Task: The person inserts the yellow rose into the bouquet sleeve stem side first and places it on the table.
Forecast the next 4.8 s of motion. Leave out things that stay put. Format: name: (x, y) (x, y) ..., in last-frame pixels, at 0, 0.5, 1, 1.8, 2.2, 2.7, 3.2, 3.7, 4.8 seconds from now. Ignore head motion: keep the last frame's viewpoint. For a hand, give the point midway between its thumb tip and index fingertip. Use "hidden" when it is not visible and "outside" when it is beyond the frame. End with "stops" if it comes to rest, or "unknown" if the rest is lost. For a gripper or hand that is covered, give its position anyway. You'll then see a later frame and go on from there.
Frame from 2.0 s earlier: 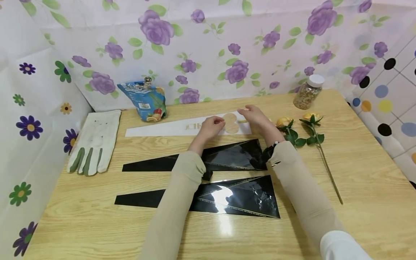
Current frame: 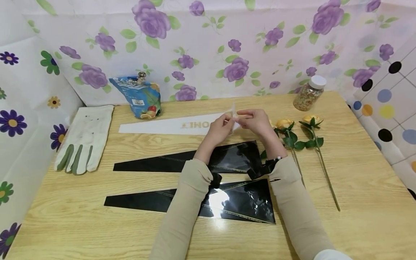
left hand: (232, 121) (229, 119) (224, 123) (228, 121) (227, 122) stops
right hand: (233, 116) (231, 120) (239, 121) (245, 124) (244, 117) (245, 121) (244, 117) (252, 130) (274, 167)

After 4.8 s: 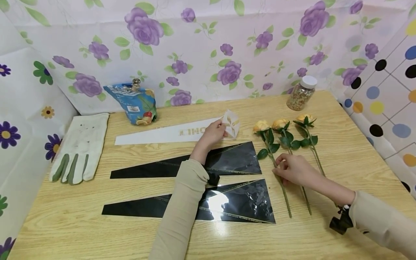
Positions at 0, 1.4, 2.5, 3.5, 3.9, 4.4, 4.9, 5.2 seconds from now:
yellow rose: (270, 152) (270, 66) (266, 88) (261, 92) (265, 92) (264, 91) (264, 98) (259, 102)
left hand: (222, 127) (223, 126) (222, 128) (228, 124) (227, 122) (226, 123) (227, 122) (229, 119)
right hand: (270, 167) (249, 96) (246, 105) (239, 111) (239, 110) (247, 102) (242, 111) (238, 114)

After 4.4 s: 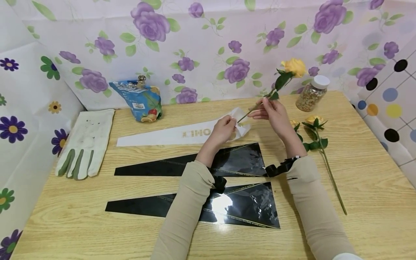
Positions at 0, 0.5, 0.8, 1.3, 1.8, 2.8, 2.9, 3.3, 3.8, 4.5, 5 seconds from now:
yellow rose: (274, 91) (273, 99) (268, 103) (268, 100) (268, 101) (255, 112) (254, 111) (253, 110) (251, 113) (247, 118) (246, 120)
right hand: (255, 102) (249, 111) (244, 114) (256, 100) (262, 98) (249, 112) (248, 113) (254, 103) (264, 101) (253, 110) (253, 116)

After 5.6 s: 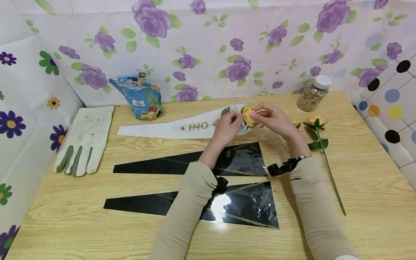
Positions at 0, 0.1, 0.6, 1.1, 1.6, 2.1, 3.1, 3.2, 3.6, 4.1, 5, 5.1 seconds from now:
white bouquet sleeve with gold lettering: (188, 127) (188, 127) (188, 128) (185, 131) (185, 138) stops
yellow rose: (244, 117) (243, 116) (244, 116) (243, 117) (243, 121) (214, 125) (229, 127) stops
left hand: (238, 119) (238, 119) (238, 119) (238, 118) (239, 120) (238, 118) (225, 128) stops
right hand: (247, 113) (246, 113) (246, 115) (251, 117) (244, 119) (243, 125) (237, 124) (236, 124) (240, 124) (239, 131) (244, 113) (245, 114)

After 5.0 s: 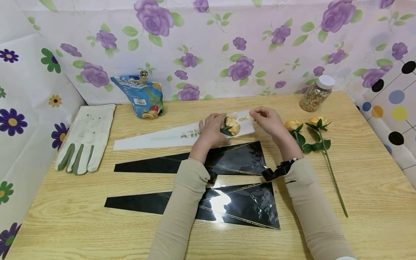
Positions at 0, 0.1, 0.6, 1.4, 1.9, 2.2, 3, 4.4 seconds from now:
black bouquet sleeve: (183, 159) (183, 159) (183, 159) (183, 159) (192, 172) (192, 170) (189, 169) (191, 164)
left hand: (226, 127) (226, 127) (226, 126) (246, 155) (248, 158) (248, 157) (249, 153) (246, 149)
right hand: (246, 113) (247, 114) (246, 114) (262, 139) (259, 149) (255, 154) (251, 155) (250, 156)

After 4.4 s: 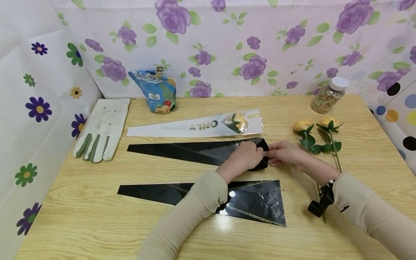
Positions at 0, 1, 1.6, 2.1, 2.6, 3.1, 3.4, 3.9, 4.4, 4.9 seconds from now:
black bouquet sleeve: (205, 153) (204, 157) (200, 156) stops
yellow rose: (310, 147) (310, 147) (310, 147) (310, 147) (310, 147) (303, 153) (304, 150) (312, 126) (312, 97) (304, 102)
right hand: (259, 154) (260, 154) (263, 153) (291, 148) (312, 162) (302, 167) (305, 164) (307, 145) (299, 118) (283, 123)

